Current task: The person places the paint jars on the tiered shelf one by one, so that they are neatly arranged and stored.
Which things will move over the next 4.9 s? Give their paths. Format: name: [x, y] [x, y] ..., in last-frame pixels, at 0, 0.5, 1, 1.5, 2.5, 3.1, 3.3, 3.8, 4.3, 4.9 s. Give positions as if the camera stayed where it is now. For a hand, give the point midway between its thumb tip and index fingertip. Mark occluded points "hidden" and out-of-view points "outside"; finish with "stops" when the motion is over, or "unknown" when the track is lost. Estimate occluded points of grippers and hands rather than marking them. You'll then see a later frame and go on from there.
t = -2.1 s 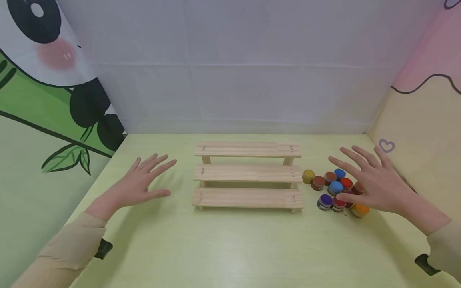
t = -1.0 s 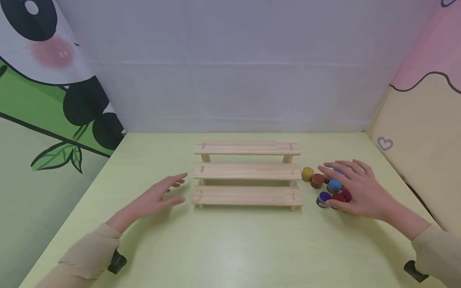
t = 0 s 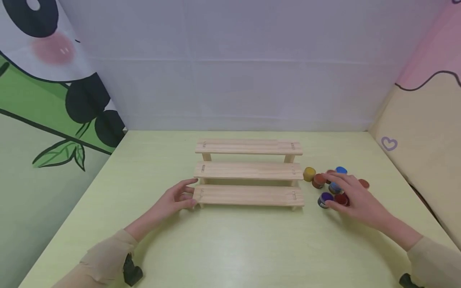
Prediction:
purple paint jar: [326, 200] [326, 200] [326, 200] [326, 200] [322, 173] [297, 155] [288, 150] [267, 140] [237, 140] [208, 153]
right hand: [316, 189] [315, 193] [315, 196] [316, 198] [314, 171] [289, 151] [282, 147] [259, 136] [231, 136] [202, 148]

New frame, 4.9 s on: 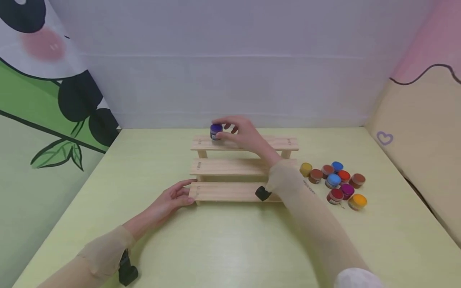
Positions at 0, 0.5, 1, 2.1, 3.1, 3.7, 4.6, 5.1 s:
purple paint jar: [216, 132] [209, 134] [209, 138] stops
right hand: [208, 129] [201, 132] [201, 136] [202, 136] [223, 120] [248, 134] [297, 166] [308, 177]

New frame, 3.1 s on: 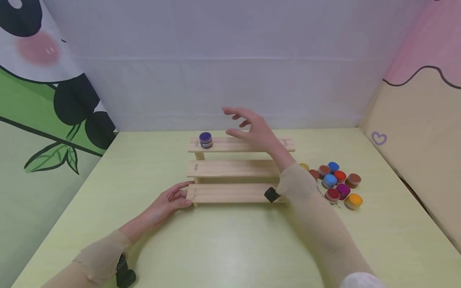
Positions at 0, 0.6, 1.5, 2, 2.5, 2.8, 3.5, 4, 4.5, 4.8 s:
dark red paint jar: [331, 196] [331, 196] [331, 196] [331, 196] [331, 196] [331, 196] [329, 194] [325, 192] [323, 184] [323, 179]
right hand: [219, 121] [243, 135] [292, 166] [303, 177] [311, 188] [316, 194] [321, 195] [318, 192] [318, 185] [316, 181]

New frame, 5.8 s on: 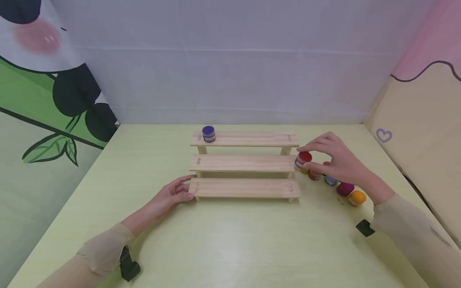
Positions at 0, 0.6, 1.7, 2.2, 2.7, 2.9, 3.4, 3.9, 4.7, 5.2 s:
dark red paint jar: [303, 160] [277, 143] [239, 121] [231, 123] [230, 123] [230, 124] [232, 127] [231, 131] stops
right hand: [296, 161] [270, 143] [231, 121] [223, 122] [221, 122] [221, 123] [222, 126] [222, 130] stops

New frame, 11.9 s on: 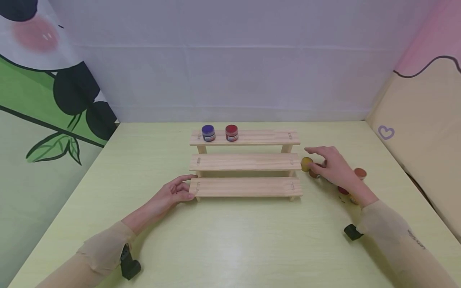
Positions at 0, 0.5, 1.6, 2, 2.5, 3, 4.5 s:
mustard yellow paint jar: [307, 164] [307, 164] [307, 166] [308, 165] [309, 161] [311, 150] [274, 120]
right hand: [300, 157] [299, 161] [299, 164] [300, 163] [301, 159] [304, 149] [267, 118]

